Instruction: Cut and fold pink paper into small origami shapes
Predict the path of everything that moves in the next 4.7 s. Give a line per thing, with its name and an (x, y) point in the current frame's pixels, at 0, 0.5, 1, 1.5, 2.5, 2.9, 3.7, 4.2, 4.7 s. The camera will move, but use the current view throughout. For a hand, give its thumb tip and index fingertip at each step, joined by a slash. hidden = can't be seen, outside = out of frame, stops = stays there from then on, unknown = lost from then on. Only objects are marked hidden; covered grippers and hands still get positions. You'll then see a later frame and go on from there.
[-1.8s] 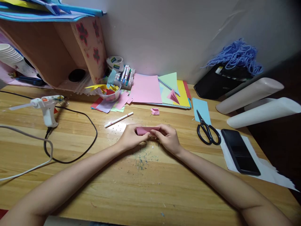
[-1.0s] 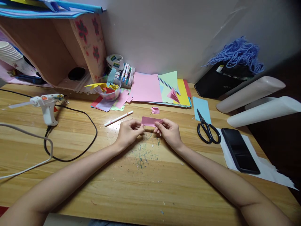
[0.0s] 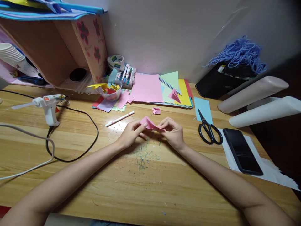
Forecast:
small pink paper square: (150, 124) (146, 125) (148, 126) (149, 129) (149, 131) (149, 132) stops
left hand: (149, 125)/(151, 128) (148, 124)/(146, 124) (149, 125)/(148, 126) (152, 129)/(154, 132) (149, 128)/(149, 131) (149, 128)/(150, 130) (150, 128)/(149, 132) (150, 130)/(148, 133) (150, 130)/(147, 134)
right hand: (155, 129)/(162, 131) (153, 130)/(154, 131) (154, 132)/(151, 131) (153, 128)/(158, 130) stops

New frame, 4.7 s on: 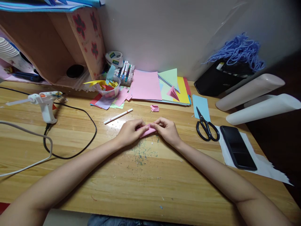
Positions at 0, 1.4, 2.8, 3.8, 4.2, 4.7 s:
small pink paper square: (148, 131) (148, 126) (151, 132) (146, 128) (146, 124) (150, 128)
left hand: (148, 127)/(145, 132) (147, 124)/(145, 128) (148, 128)/(145, 131) (142, 126)/(139, 128) (141, 121)/(138, 125) (151, 133)/(151, 124)
right hand: (151, 125)/(154, 128) (152, 122)/(152, 132) (151, 127)/(150, 129) (156, 121)/(155, 124) (153, 124)/(152, 124) (154, 123)/(152, 122)

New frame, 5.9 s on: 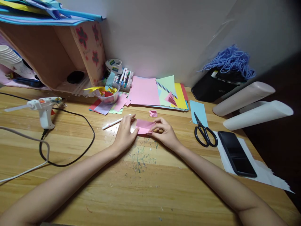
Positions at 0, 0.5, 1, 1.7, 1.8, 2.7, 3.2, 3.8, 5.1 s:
left hand: (137, 127)/(138, 117) (143, 134)/(143, 130) (144, 133)/(143, 135) (142, 129)/(138, 131) (142, 129)/(138, 131) (140, 128)/(136, 131) (144, 132)/(147, 131) (144, 136)/(145, 135) (144, 133)/(144, 131)
right hand: (150, 132)/(150, 132) (154, 133)/(153, 134) (151, 132)/(152, 132) (149, 128)/(152, 128) (149, 127)/(152, 128) (149, 126)/(153, 127) (150, 127)/(154, 128) (152, 126)/(152, 126) (158, 128)/(155, 129)

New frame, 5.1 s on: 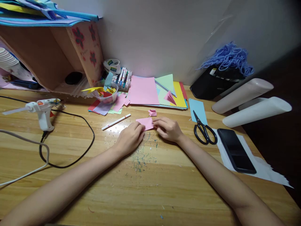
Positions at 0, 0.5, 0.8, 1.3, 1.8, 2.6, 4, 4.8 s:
small pink paper square: (145, 124) (146, 126) (146, 132) (146, 130) (145, 132) stops
right hand: (158, 128)/(154, 128) (153, 129)/(152, 128) (152, 125)/(153, 127) (150, 128)/(150, 123) (151, 130)/(145, 127) (150, 131)/(145, 128) (152, 131)/(157, 137) (149, 130)/(145, 128)

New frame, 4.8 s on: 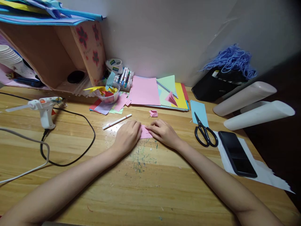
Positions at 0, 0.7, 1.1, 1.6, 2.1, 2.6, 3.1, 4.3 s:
left hand: (141, 129)/(140, 128) (141, 128)/(140, 128) (144, 130)/(143, 131) (145, 133)/(144, 131) (143, 135)/(142, 133) (144, 140)/(142, 141) (143, 133)/(139, 136) (145, 134)/(144, 135)
right hand: (150, 131)/(146, 128) (151, 132)/(146, 129) (151, 131)/(146, 128) (150, 131)/(145, 127) (150, 132)/(145, 128) (149, 133)/(145, 129) (146, 135)/(146, 129) (151, 135)/(150, 136)

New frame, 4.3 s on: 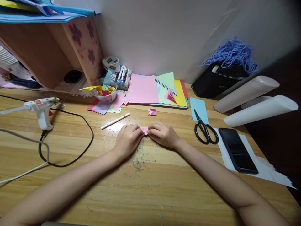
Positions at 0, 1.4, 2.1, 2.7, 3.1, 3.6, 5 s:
left hand: (144, 133)/(143, 134) (145, 130)/(145, 130) (145, 130)/(142, 132) (144, 129)/(139, 132) (145, 132)/(142, 134) (144, 129)/(139, 132) (142, 128)/(144, 127)
right hand: (150, 134)/(148, 135) (149, 130)/(149, 130) (149, 131)/(149, 132) (148, 129)/(150, 130) (151, 130)/(149, 131) (148, 128)/(148, 129) (149, 133)/(144, 133)

